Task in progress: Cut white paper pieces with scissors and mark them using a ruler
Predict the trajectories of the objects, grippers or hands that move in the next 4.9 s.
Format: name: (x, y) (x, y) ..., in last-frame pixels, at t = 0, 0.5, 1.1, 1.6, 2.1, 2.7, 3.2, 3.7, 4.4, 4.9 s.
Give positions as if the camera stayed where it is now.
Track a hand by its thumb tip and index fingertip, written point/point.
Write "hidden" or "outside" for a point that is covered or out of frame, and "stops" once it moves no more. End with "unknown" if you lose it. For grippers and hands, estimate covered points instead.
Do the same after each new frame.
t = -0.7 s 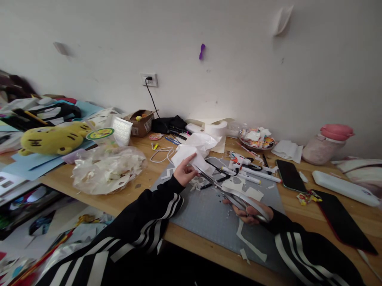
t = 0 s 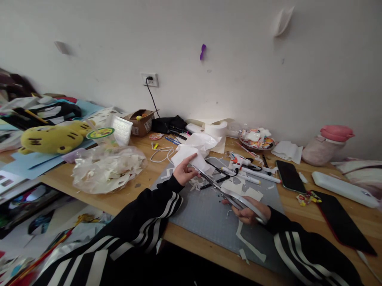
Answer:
right hand: (242, 217)/(220, 204) (243, 215)/(222, 206) (243, 216)/(222, 205) (245, 218)/(222, 205) (244, 212)/(220, 206) (242, 216)/(224, 206) (241, 216)/(224, 206) (250, 210)/(223, 207) (243, 215)/(219, 205) (239, 219)/(219, 206)

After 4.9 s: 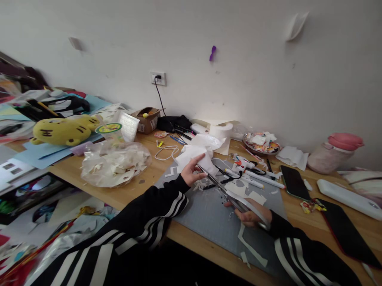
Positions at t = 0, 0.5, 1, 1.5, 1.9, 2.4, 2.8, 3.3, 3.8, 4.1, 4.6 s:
large silver scissors: (230, 197) (231, 198) (231, 198) (235, 195) (236, 194) (234, 201) (230, 202) (231, 199) (231, 198) (232, 199) (236, 191)
left hand: (207, 176)/(205, 155) (210, 175)/(207, 155) (215, 183)/(209, 155) (197, 168)/(190, 147) (194, 159)/(191, 149) (200, 164)/(197, 156) (196, 166)/(195, 152) (199, 164)/(192, 152) (199, 165)/(198, 156) (201, 168)/(198, 153) (190, 161)/(182, 146)
right hand: (243, 221)/(222, 207) (253, 214)/(223, 208) (244, 221)/(221, 209) (260, 210)/(233, 208) (257, 209)/(233, 208) (249, 213)/(232, 208) (252, 219)/(229, 213) (251, 214)/(231, 211) (252, 215)/(230, 209) (251, 217)/(231, 212) (251, 207)/(244, 195)

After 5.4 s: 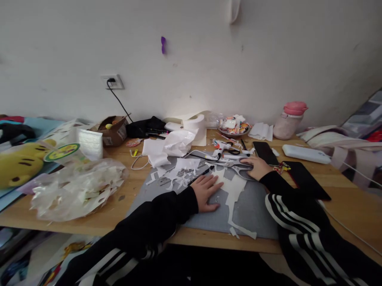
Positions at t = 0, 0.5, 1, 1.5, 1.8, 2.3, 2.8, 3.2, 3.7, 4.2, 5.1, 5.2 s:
black pen: (203, 174) (203, 174) (202, 182) (197, 174) (195, 170) (225, 159) (220, 169) (219, 169) (218, 168) (218, 168) (223, 162) (219, 169)
steel ruler: (182, 172) (182, 172) (182, 172) (182, 172) (182, 172) (182, 172) (182, 172) (182, 172) (182, 172) (188, 171) (192, 171) (203, 172)
notched white paper piece: (220, 176) (220, 177) (216, 185) (215, 196) (214, 195) (214, 185) (212, 185) (210, 187) (206, 190) stops
left hand: (218, 206)/(223, 184) (215, 207)/(218, 194) (210, 202)/(208, 202) (213, 210)/(216, 206) (213, 212)/(213, 208) (213, 203)/(211, 182) (191, 196)/(207, 193) (193, 195)/(194, 202) (193, 178)/(193, 174) (186, 171)/(184, 170) (198, 172)/(199, 174) (200, 173)/(201, 176)
right hand: (247, 171)/(238, 163) (245, 166)/(238, 158) (245, 166)/(240, 158) (198, 186)/(194, 185) (203, 175)/(198, 172) (225, 167)/(218, 161) (218, 179)/(215, 176) (213, 187)/(214, 176) (215, 185)/(214, 177) (214, 185)/(213, 175) (212, 179)/(214, 169) (213, 179)/(213, 176)

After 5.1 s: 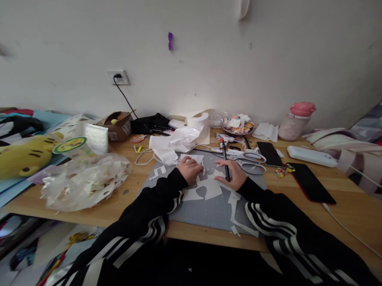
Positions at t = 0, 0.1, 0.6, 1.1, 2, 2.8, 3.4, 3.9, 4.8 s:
black pen: (226, 161) (222, 168) (234, 162) (243, 159) (218, 174) (216, 175) (219, 170) (234, 163) (225, 168)
steel ruler: (196, 168) (207, 170) (211, 164) (216, 177) (205, 217) (211, 221) stops
left hand: (201, 170)/(201, 172) (203, 171)/(204, 174) (198, 166)/(195, 165) (194, 154)/(197, 162) (208, 195)/(205, 198) (209, 187)/(202, 194) (207, 187)/(198, 187) (206, 188)/(200, 177) (206, 190)/(201, 179)
right hand: (215, 177)/(217, 167) (215, 177)/(215, 174) (227, 164)/(227, 166) (236, 161)/(236, 160) (212, 188)/(216, 182) (209, 185)/(206, 175) (214, 178)/(211, 174) (227, 162)/(230, 165) (219, 166)/(216, 166)

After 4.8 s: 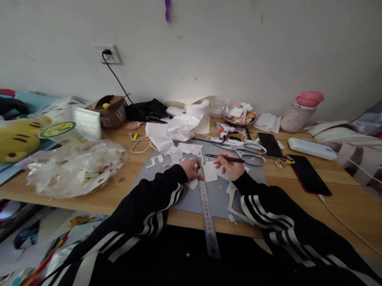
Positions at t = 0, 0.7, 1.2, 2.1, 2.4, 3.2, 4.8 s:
black pen: (226, 158) (223, 163) (222, 163) (221, 164) (221, 163) (219, 168) hidden
right hand: (219, 157)/(216, 156) (211, 163)/(216, 164) (211, 163)/(215, 164) (210, 164)/(214, 164) (210, 165)/(213, 164) (210, 168)/(212, 169) unknown

